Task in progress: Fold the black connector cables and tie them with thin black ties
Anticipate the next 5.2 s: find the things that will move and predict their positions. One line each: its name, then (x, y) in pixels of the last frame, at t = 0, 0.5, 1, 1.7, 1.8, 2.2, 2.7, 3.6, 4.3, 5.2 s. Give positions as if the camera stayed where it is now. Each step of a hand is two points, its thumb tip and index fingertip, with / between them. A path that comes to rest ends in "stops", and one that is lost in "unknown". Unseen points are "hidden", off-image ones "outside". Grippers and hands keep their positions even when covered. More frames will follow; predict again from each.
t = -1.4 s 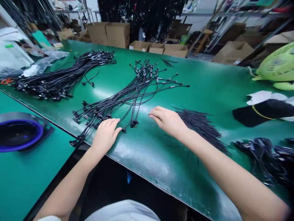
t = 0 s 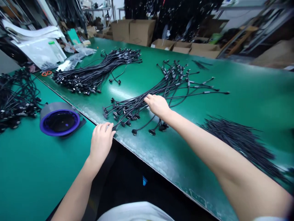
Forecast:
black connector cable: (146, 106) (172, 99) (183, 184) (180, 142) (182, 146) (190, 170) (176, 183) (193, 194) (162, 159) (191, 212)
left hand: (114, 130)/(114, 124) (115, 130)/(118, 127) (171, 175)/(174, 166) (136, 140)/(143, 140) (157, 156)/(163, 156) (183, 185)/(186, 196) (180, 197)/(172, 201) (196, 202)/(186, 204) (165, 160)/(165, 164) (205, 217)/outside
right hand: (150, 100)/(147, 102) (203, 81)/(192, 85) (221, 208)/(206, 209) unknown

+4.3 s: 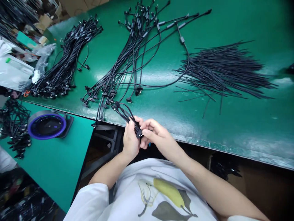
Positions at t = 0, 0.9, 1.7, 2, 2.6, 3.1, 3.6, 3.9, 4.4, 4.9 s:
black connector cable: (131, 120) (166, 149) (178, 146) (175, 143) (155, 115) (166, 114) (156, 130) (155, 133) (145, 108) (149, 119)
thin black twist tie: hidden hidden hidden hidden (236, 62) (176, 116) (165, 114) (158, 113) (145, 110) (149, 115)
left hand: (133, 119)/(138, 123) (172, 147)/(164, 156) (175, 145)/(168, 154) (172, 141)/(167, 148) (155, 120)/(154, 129) (163, 121)/(167, 115) (158, 129)/(162, 135) (160, 134)/(156, 139) (140, 107)/(152, 107) (147, 123)/(156, 142)
right hand: (143, 132)/(141, 132) (172, 148)/(172, 147) (187, 145)/(190, 145) (180, 145)/(184, 146) (242, 58)/(236, 61) (181, 116)/(180, 118) (161, 135)/(157, 131) (163, 142)/(162, 138) (151, 109)/(157, 117) (157, 127)/(159, 130)

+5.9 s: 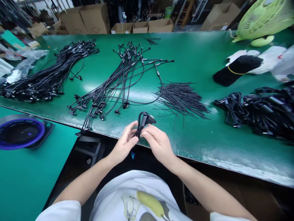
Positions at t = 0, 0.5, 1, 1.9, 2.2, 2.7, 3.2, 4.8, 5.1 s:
black connector cable: (141, 126) (145, 131) (151, 127) (167, 127) (194, 126) hidden hidden hidden hidden
black connector cable: (159, 96) (159, 96) (159, 96) (159, 96) (159, 96) (159, 96) (159, 96) (140, 90) (147, 120)
thin black twist tie: (139, 132) (145, 132) (150, 131) (166, 130) (194, 128) hidden hidden hidden hidden
left hand: (138, 137)/(138, 125) (145, 129)/(149, 131) (153, 131)/(152, 133) (166, 130)/(164, 141) (164, 136)/(163, 136) (143, 118)/(144, 109) (122, 100)/(123, 97) (100, 90)/(96, 97) (138, 130)/(139, 138)
right hand: (141, 132)/(141, 139) (157, 127)/(150, 122) (156, 116)/(151, 116) (174, 120)/(160, 124) (199, 114)/(186, 117) unknown

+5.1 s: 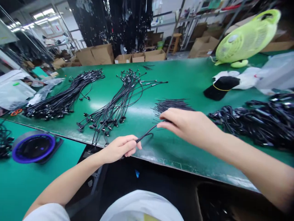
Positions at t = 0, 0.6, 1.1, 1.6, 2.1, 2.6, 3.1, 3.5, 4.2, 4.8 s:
black connector cable: (147, 133) (137, 132) (139, 135) (145, 146) (145, 149) (153, 149) (150, 160) (151, 144) (151, 141) (153, 149)
thin black twist tie: hidden hidden hidden hidden hidden hidden hidden (185, 128) (144, 142) (143, 138)
left hand: (138, 141)/(140, 149) (136, 134)/(140, 137) (133, 133)/(138, 150) (149, 159)/(149, 165) (146, 145)/(149, 159) (149, 153)/(146, 162) (153, 158)/(148, 165) (150, 147)/(150, 153) (150, 144)/(153, 142) (148, 154)/(150, 145)
right hand: (158, 123)/(162, 121) (150, 156)/(155, 162) (145, 128)/(144, 134) (140, 139)/(143, 138) (146, 128)/(147, 130) (156, 154)/(148, 151) (158, 158)/(158, 156) (186, 132)/(185, 132) (153, 148)/(151, 149) (150, 157)/(145, 154)

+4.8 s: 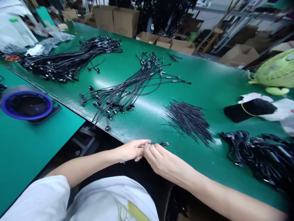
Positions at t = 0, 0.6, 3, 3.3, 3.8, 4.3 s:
black connector cable: (152, 146) (155, 125) hidden hidden hidden hidden
black connector cable: hidden hidden (131, 84) (135, 87) (145, 57) (135, 111)
left hand: (149, 151)/(151, 142) (149, 131)/(156, 124) (115, 95)/(116, 93) (124, 96)/(127, 91) (99, 105)/(99, 108) (107, 105)/(110, 108)
right hand: (154, 158)/(146, 150) (153, 135)/(151, 140) (211, 115)/(203, 115) (136, 90)/(133, 81) (193, 12)/(181, 17) unknown

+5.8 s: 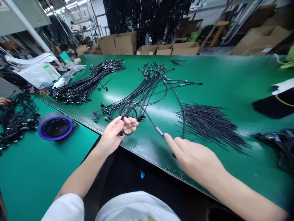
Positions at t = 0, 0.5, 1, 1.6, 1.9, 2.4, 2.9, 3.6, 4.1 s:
black connector cable: (145, 114) (154, 138) (153, 150) (167, 161) (168, 164) (166, 178) (175, 163) (167, 147) (172, 149)
left hand: (124, 121)/(129, 123) (147, 143)/(151, 150) (150, 153)/(153, 151) (165, 162)/(165, 176) (167, 164)/(160, 175) (168, 172)/(162, 180) (173, 166)/(169, 177) (169, 151)/(169, 159) (163, 155)/(172, 151)
right hand: (180, 146)/(166, 138) (169, 139)/(162, 134) (164, 145)/(160, 154) (183, 135)/(164, 143) (176, 142)/(164, 146) (170, 174)/(173, 181) (205, 154)/(199, 151) (222, 138)/(217, 139) (168, 163)/(162, 159)

